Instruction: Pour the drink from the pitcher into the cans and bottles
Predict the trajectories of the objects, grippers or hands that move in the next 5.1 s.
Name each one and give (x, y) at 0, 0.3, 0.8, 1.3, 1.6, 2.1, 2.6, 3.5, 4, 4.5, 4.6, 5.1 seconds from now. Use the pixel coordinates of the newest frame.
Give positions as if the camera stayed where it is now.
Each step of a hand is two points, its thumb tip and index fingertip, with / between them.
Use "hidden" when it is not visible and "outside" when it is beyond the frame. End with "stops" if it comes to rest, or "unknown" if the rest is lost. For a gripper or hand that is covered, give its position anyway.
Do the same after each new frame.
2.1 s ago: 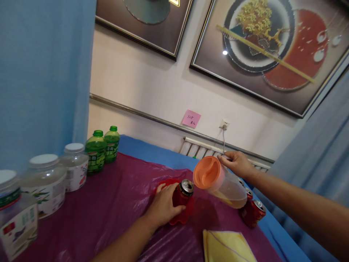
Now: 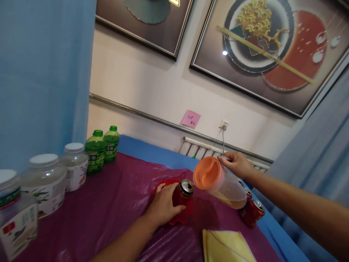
clear pitcher with orange lid: (220, 183) (221, 183) (220, 184) (221, 185) (221, 185) (220, 185) (219, 186) (214, 189) (219, 186) (223, 184) stops
left hand: (183, 208)/(181, 185) (183, 209)/(181, 185) (182, 209)/(181, 185) (183, 208)/(183, 185) (183, 208)/(183, 186) (182, 209)/(182, 186) (182, 208)/(182, 185) (181, 205)/(179, 183) (180, 201)/(179, 183) (181, 199)/(177, 180) (181, 200)/(177, 180) (185, 205)/(182, 183)
right hand: (217, 157)/(230, 165) (217, 158)/(230, 165) (217, 158)/(231, 165) (218, 159)/(232, 165) (217, 159)/(231, 165) (217, 159)/(230, 166) (216, 160)/(231, 166) (225, 164)/(232, 177) unknown

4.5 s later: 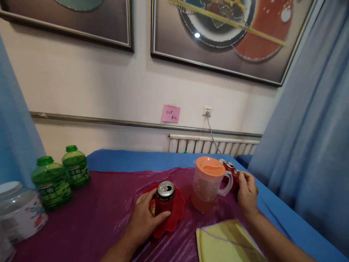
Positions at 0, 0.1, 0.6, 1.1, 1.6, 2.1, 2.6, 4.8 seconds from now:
red can with black rim: (164, 199) (165, 199) (169, 203) (185, 200) (263, 214) (260, 205) (265, 214) (265, 214)
left hand: (166, 210)/(160, 189) (166, 211)/(160, 189) (170, 216)/(166, 191) (173, 222)/(169, 188) (168, 205)/(163, 184) (168, 202)/(164, 185) (161, 199)/(159, 185) unknown
right hand: (238, 172)/(234, 174) (241, 183)/(243, 178) (174, 221)/(181, 192) (179, 217)/(186, 190) (259, 216)/(267, 206) (256, 204)/(265, 199) (250, 233)/(249, 222) outside

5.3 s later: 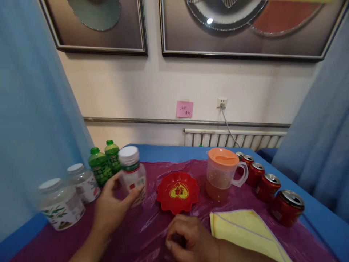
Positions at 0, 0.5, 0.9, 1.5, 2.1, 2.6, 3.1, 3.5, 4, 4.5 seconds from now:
small clear bottle with green neck band: (134, 182) (162, 174) (168, 176) (168, 176) (167, 175) (168, 175) (167, 175) (160, 173) (164, 175) (171, 179)
white bottle cap: (129, 154) (184, 173) (191, 181) (189, 183) (188, 180) (189, 182) (190, 183) (190, 186) (184, 224) (192, 224)
left hand: (144, 179)/(131, 168) (159, 179)/(163, 166) (162, 180)/(170, 169) (161, 180)/(169, 169) (161, 180)/(168, 169) (161, 181)/(168, 169) (160, 181)/(166, 168) (163, 176)/(158, 163) (168, 178)/(162, 171) (172, 184)/(167, 171)
right hand: (170, 246)/(169, 246) (188, 179)/(192, 169) (190, 183)/(189, 180) (188, 186)/(188, 179) (189, 188)/(189, 172) (190, 187)/(188, 176) (191, 190)/(188, 178) (191, 192)/(191, 181) (182, 231)/(185, 222) (227, 194)/(232, 186)

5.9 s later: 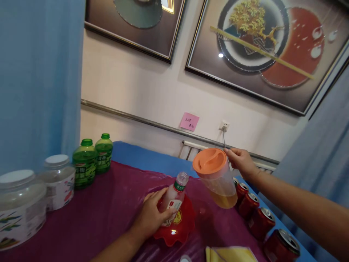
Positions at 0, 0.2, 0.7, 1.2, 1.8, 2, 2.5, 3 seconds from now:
clear pitcher with orange lid: (216, 178) (216, 177) (215, 175) (215, 174) (214, 172) stops
right hand: (223, 149)/(232, 160) (220, 148)/(232, 158) (217, 147)/(231, 156) (215, 146)/(230, 154) (212, 145)/(229, 152) (211, 145)/(229, 151) stops

